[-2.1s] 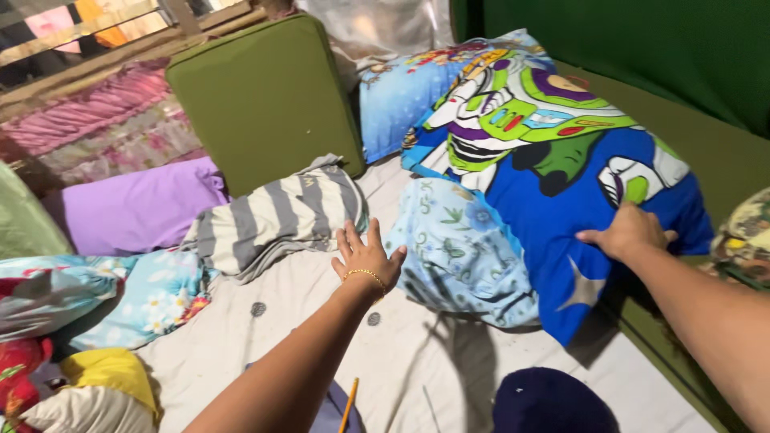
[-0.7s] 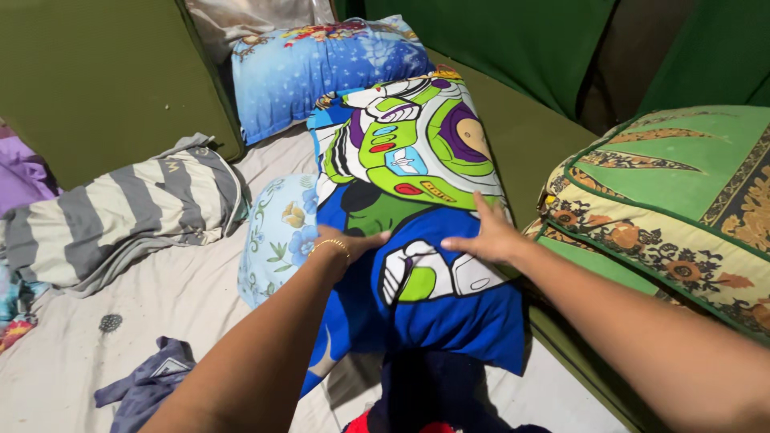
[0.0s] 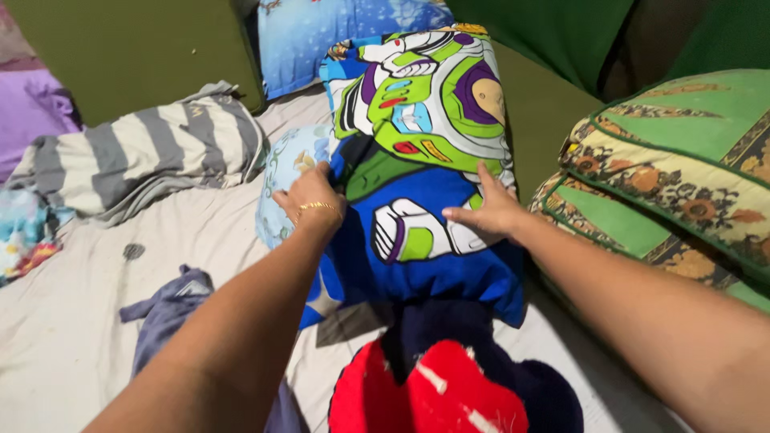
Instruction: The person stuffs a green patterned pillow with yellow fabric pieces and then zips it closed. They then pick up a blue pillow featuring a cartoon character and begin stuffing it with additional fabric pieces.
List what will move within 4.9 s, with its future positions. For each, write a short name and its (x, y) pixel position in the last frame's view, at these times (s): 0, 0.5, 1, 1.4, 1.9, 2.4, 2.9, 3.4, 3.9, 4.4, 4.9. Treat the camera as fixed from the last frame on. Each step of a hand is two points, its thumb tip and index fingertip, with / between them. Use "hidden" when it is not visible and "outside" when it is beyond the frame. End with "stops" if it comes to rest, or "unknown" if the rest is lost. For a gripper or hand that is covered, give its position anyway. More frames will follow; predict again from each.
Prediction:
Buzz Lightyear pillowcase: (421, 174) (388, 190) (315, 206) (320, 209) (319, 204) (333, 175) (295, 212) (287, 213) (293, 214) (320, 211) (319, 224)
left hand: (338, 199)/(329, 176) (283, 257)/(273, 240) (275, 319)/(264, 318) (262, 174)/(223, 167) (249, 200)/(237, 190) (274, 148)/(264, 156) (285, 170)/(279, 175) (316, 206)/(313, 208) (188, 191)/(74, 181) (260, 211)/(239, 190) (293, 233)/(284, 226)
right hand: (448, 215)/(486, 162) (436, 183)/(480, 140) (357, 203)/(372, 141) (329, 235)/(350, 146) (404, 203)/(409, 183) (447, 109)/(445, 95) (353, 112)/(372, 74) (367, 216)/(355, 196) (421, 243)/(412, 228) (398, 217)/(404, 202) (227, 165)/(242, 150)

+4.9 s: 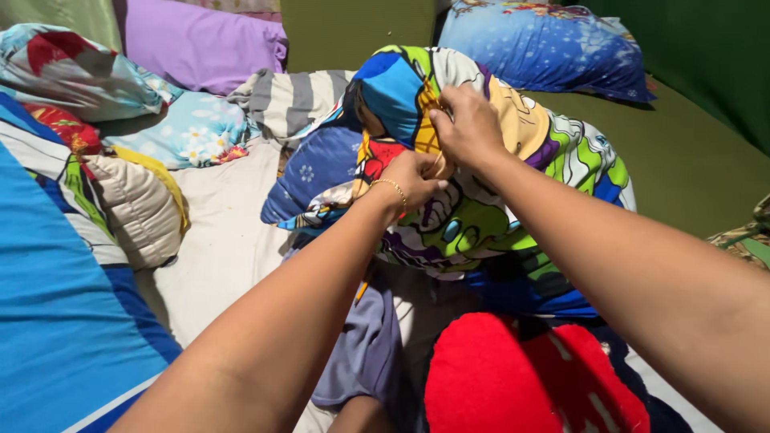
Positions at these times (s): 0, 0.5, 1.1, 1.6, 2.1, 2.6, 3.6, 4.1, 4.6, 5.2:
Buzz Lightyear pillowcase: (469, 186) (469, 185) (470, 187) (461, 181) (463, 188) (477, 193) (488, 189) (492, 177) (506, 159) (510, 148)
blue Snoopy pillow: (313, 174) (292, 193) (291, 184) (295, 175) (290, 190) (346, 125) (331, 146) (325, 149) (335, 129) (370, 98)
left hand: (447, 185)/(439, 179) (338, 135)/(317, 138) (378, 102)/(379, 76) (356, 119)/(358, 120) (351, 114)/(353, 133) (288, 116)/(308, 129) (360, 191)/(340, 172) (366, 197)/(362, 196) (376, 202)/(369, 176) (379, 166)/(370, 165)
right hand: (430, 111)/(443, 104) (429, 138)/(438, 141) (386, 130)/(384, 58) (418, 91)/(413, 84) (388, 83)/(400, 102) (462, 76)/(472, 69) (406, 122)/(394, 90) (436, 269)/(419, 186) (491, 142)/(483, 115) (553, 134)/(547, 101)

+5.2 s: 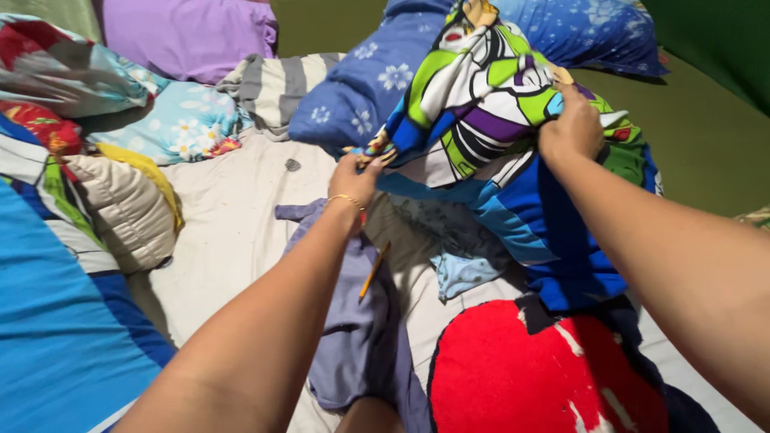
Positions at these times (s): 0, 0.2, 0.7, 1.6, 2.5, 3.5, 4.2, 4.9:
Buzz Lightyear pillowcase: (517, 138) (530, 143) (561, 160) (548, 156) (534, 166) (490, 190) (477, 212) (479, 214)
blue Snoopy pillow: (367, 84) (381, 74) (432, 74) (362, 110) (361, 123) (315, 171) (283, 178) (261, 165)
left hand: (378, 158)/(368, 157) (411, 143)/(401, 138) (475, 165)/(459, 149) (461, 185)/(453, 180) (445, 176)/(438, 173) (409, 210)/(407, 196) (379, 259)/(377, 247) (378, 159)/(361, 150)
right hand: (562, 123)/(557, 87) (487, 137)/(509, 72) (524, 161)/(534, 137) (484, 90)/(494, 94) (536, 175)/(554, 133) (470, 208)/(474, 196) (505, 173)/(510, 161) (502, 201)/(514, 190)

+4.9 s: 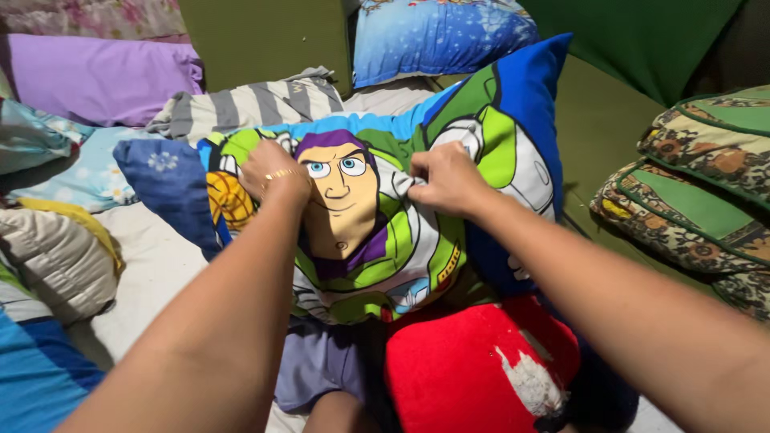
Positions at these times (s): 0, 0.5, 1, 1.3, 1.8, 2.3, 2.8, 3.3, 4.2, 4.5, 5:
Buzz Lightyear pillowcase: (397, 204) (378, 207) (386, 207) (408, 204) (403, 203) (412, 190) (407, 181) (406, 182) (378, 160) (373, 156) (369, 136)
blue Snoopy pillow: (174, 192) (154, 227) (169, 184) (207, 185) (219, 192) (238, 184) (239, 175) (239, 179) (230, 183) (229, 181) (229, 175)
left hand: (298, 170)/(280, 165) (275, 221)/(261, 206) (359, 125)/(348, 116) (427, 130)/(424, 124) (390, 182)/(383, 149) (363, 216)/(343, 168) (352, 201)/(322, 181) (340, 205)/(318, 197) (391, 217)/(338, 152) (338, 181)/(333, 163) (313, 158)/(298, 138)
right hand: (409, 187)/(418, 177) (434, 142)/(484, 67) (448, 162)/(438, 140) (440, 169)/(440, 142) (419, 213)/(421, 156) (434, 213)/(459, 146) (438, 191)/(464, 130) (478, 243)/(482, 180) (420, 121)/(420, 102) (415, 127)/(414, 112) (438, 198)/(436, 118)

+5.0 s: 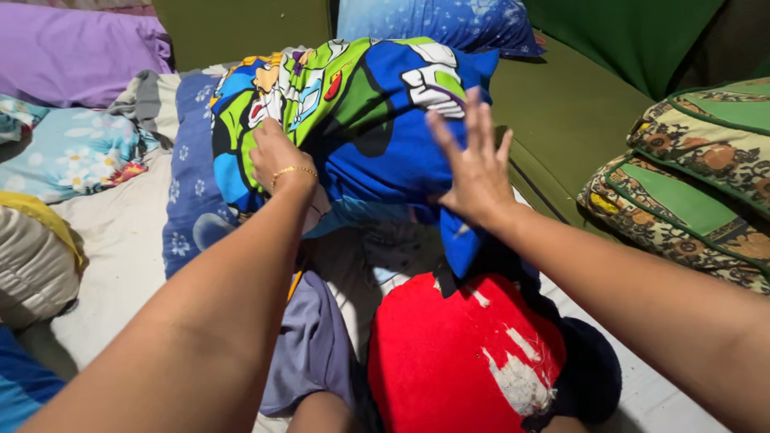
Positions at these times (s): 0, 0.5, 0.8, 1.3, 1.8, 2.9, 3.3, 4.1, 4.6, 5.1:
Buzz Lightyear pillowcase: (355, 132) (345, 129) (338, 130) (337, 103) (321, 145) (369, 194) (366, 199) (370, 212) (358, 223) (348, 222)
blue Snoopy pillow: (199, 174) (200, 192) (190, 197) (186, 183) (175, 212) (198, 187) (189, 183) (188, 165) (178, 171) (166, 164)
left hand: (295, 155)/(278, 133) (289, 209)/(250, 213) (287, 216)/(277, 218) (311, 126)/(303, 122) (287, 138)/(264, 149) (347, 199)/(341, 189) (360, 196)/(342, 215) (407, 178)/(404, 171) (378, 220)/(373, 205) (369, 138)/(328, 110)
right hand: (429, 201)/(429, 115) (446, 113)/(440, 79) (439, 110)/(437, 80) (407, 107)/(417, 70) (380, 167)/(377, 144) (406, 176)/(433, 132) (415, 201)/(430, 138) (421, 199)/(415, 175) (428, 194)/(467, 136) (428, 219)/(423, 198)

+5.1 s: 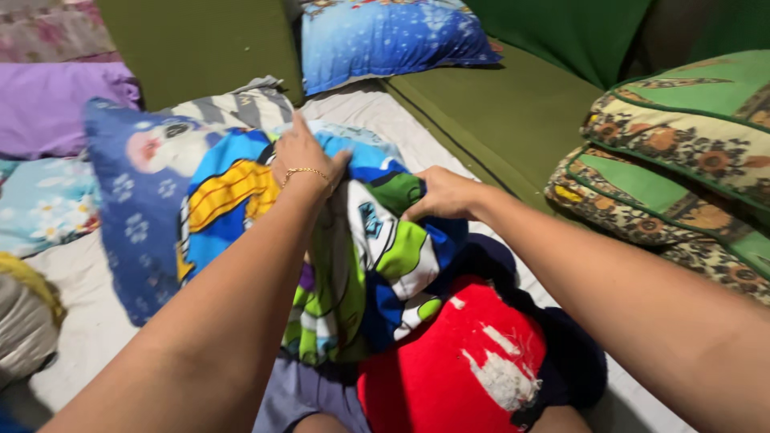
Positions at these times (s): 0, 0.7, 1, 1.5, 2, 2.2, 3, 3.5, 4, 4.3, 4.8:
Buzz Lightyear pillowcase: (331, 235) (322, 232) (327, 199) (338, 217) (349, 226) (354, 226) (392, 231) (377, 245) (381, 238) (451, 252) (426, 259)
blue Snoopy pillow: (144, 198) (114, 206) (116, 212) (129, 223) (131, 232) (134, 229) (210, 224) (189, 234) (190, 231) (209, 229) (237, 217)
left hand: (342, 151)/(300, 128) (349, 123)/(344, 121) (400, 98)/(398, 95) (311, 138)/(314, 117) (273, 174)/(219, 165) (241, 173)/(229, 172) (276, 191)/(249, 174) (307, 205)/(302, 184) (232, 188)/(219, 167) (202, 187)/(178, 173) (218, 186)/(143, 199)
right hand: (408, 221)/(401, 202) (400, 205)/(404, 177) (381, 166)/(383, 143) (401, 160)/(391, 100) (360, 172)/(357, 155) (383, 147)/(386, 146) (480, 194)/(479, 184) (410, 172)/(422, 167) (455, 161)/(459, 154) (517, 208)/(527, 204) (367, 195)/(419, 109)

